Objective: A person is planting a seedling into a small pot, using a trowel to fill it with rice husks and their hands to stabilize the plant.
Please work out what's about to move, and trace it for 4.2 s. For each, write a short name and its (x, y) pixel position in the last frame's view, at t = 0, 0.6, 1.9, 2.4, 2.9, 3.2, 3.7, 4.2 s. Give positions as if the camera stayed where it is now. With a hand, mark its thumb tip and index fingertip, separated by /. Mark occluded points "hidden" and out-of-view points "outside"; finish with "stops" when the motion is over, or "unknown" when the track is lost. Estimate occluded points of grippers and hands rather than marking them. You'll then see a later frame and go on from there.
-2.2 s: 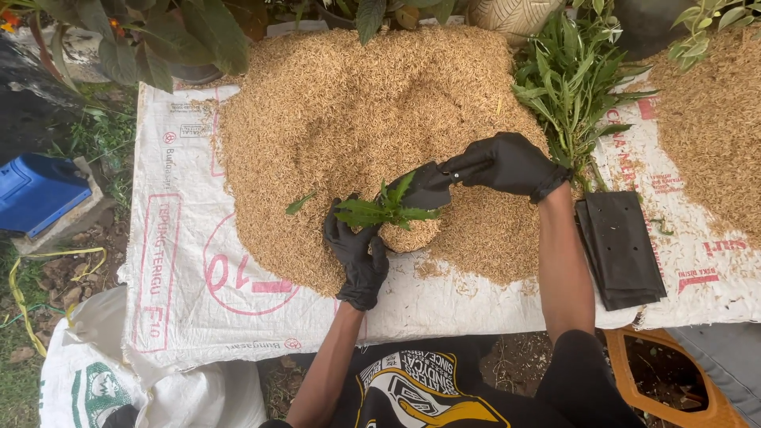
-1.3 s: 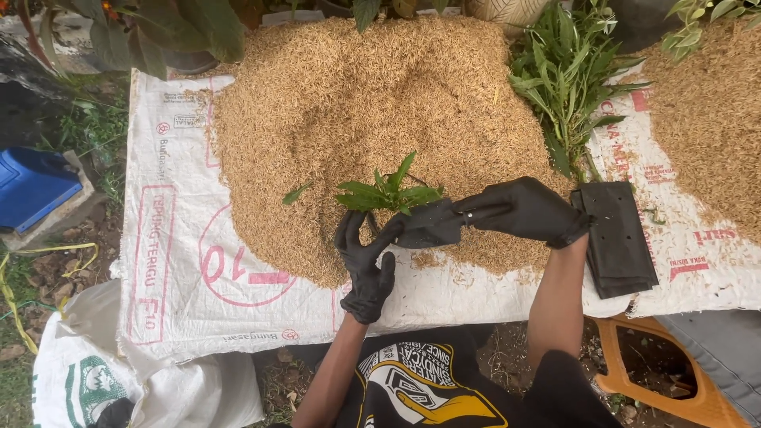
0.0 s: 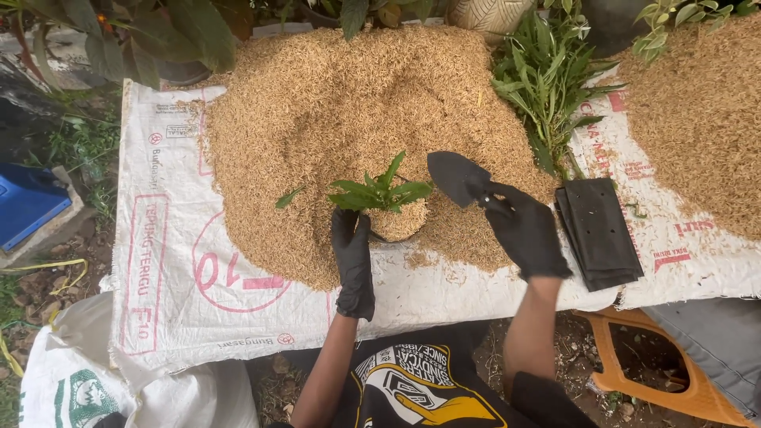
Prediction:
black garden trowel: (473, 188) (427, 149) (420, 135) (425, 141) (431, 161) (434, 165) (470, 185) (431, 233)
left hand: (371, 217)/(351, 199) (411, 245)/(352, 202) (397, 233)/(367, 189) (389, 243)/(357, 175) (401, 244)/(368, 181) (396, 244)/(363, 191) (395, 252)/(362, 185) (369, 250)/(350, 211)
right hand: (486, 210)/(481, 186) (420, 164)/(423, 155) (410, 148)/(411, 142) (423, 163)/(427, 149) (445, 180)/(442, 164) (453, 183)/(451, 164) (495, 205)/(488, 184) (466, 246)/(440, 229)

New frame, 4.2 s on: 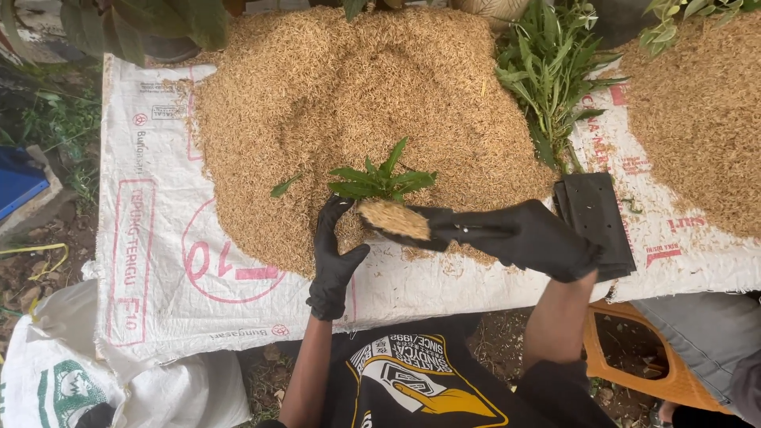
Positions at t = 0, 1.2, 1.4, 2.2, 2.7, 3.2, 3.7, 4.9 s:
black garden trowel: (434, 227) (475, 206) (450, 218) (451, 219) (446, 162) (429, 158) (426, 156) (465, 199)
left hand: (369, 242)/(349, 202) (395, 251)/(388, 212) (392, 250)/(385, 216) (386, 233)/(387, 214) (356, 213)/(347, 196) (351, 195)/(355, 179) (361, 177)/(354, 151) (382, 201)/(348, 170)
right hand: (470, 241)/(443, 223) (493, 220)/(482, 192) (479, 227)/(462, 203) (477, 228)/(464, 203) (472, 172)/(465, 151) (457, 167)/(444, 144) (454, 170)/(439, 147) (484, 218)/(480, 191)

